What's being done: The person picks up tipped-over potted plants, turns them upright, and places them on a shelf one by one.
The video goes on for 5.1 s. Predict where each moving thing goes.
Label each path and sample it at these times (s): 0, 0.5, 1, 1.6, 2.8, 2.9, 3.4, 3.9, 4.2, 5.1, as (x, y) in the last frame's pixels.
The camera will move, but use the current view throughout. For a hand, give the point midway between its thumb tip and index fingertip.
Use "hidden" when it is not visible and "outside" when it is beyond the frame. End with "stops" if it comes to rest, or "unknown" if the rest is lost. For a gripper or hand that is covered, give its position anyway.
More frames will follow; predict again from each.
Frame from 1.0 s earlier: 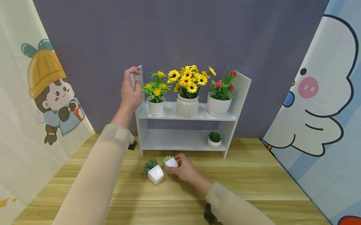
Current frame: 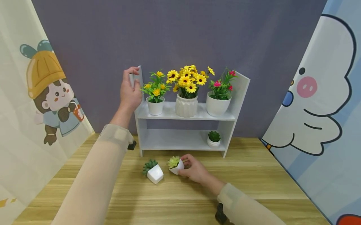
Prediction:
light green succulent in small white pot: (176, 165) (178, 166) (180, 166) (180, 166) (184, 155) (186, 151) (186, 144) (186, 141) stops
right hand: (180, 168) (183, 169) (184, 170) (184, 170) (187, 158) (189, 155) (190, 147) (190, 144) stops

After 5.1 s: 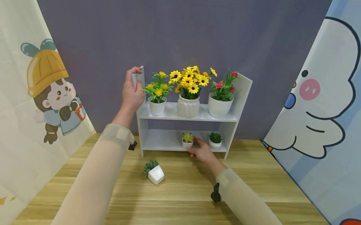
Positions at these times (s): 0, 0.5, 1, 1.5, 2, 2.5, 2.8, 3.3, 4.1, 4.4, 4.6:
right hand: (192, 144) (197, 150) (197, 166) (188, 173) (175, 175) (163, 174) (160, 173) (155, 175) (157, 174) stops

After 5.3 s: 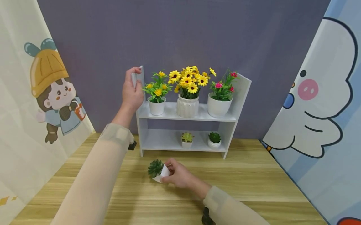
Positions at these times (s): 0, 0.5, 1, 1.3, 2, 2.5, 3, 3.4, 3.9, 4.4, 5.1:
dark green succulent in square white pot: (159, 171) (161, 171) (161, 171) (162, 172) (163, 171) (163, 171) (163, 171) (161, 168) (158, 154) (158, 144) (159, 140)
right hand: (163, 176) (167, 177) (167, 177) (168, 178) (168, 179) (167, 177) (166, 178) (165, 174) (161, 158) (163, 147) (163, 143)

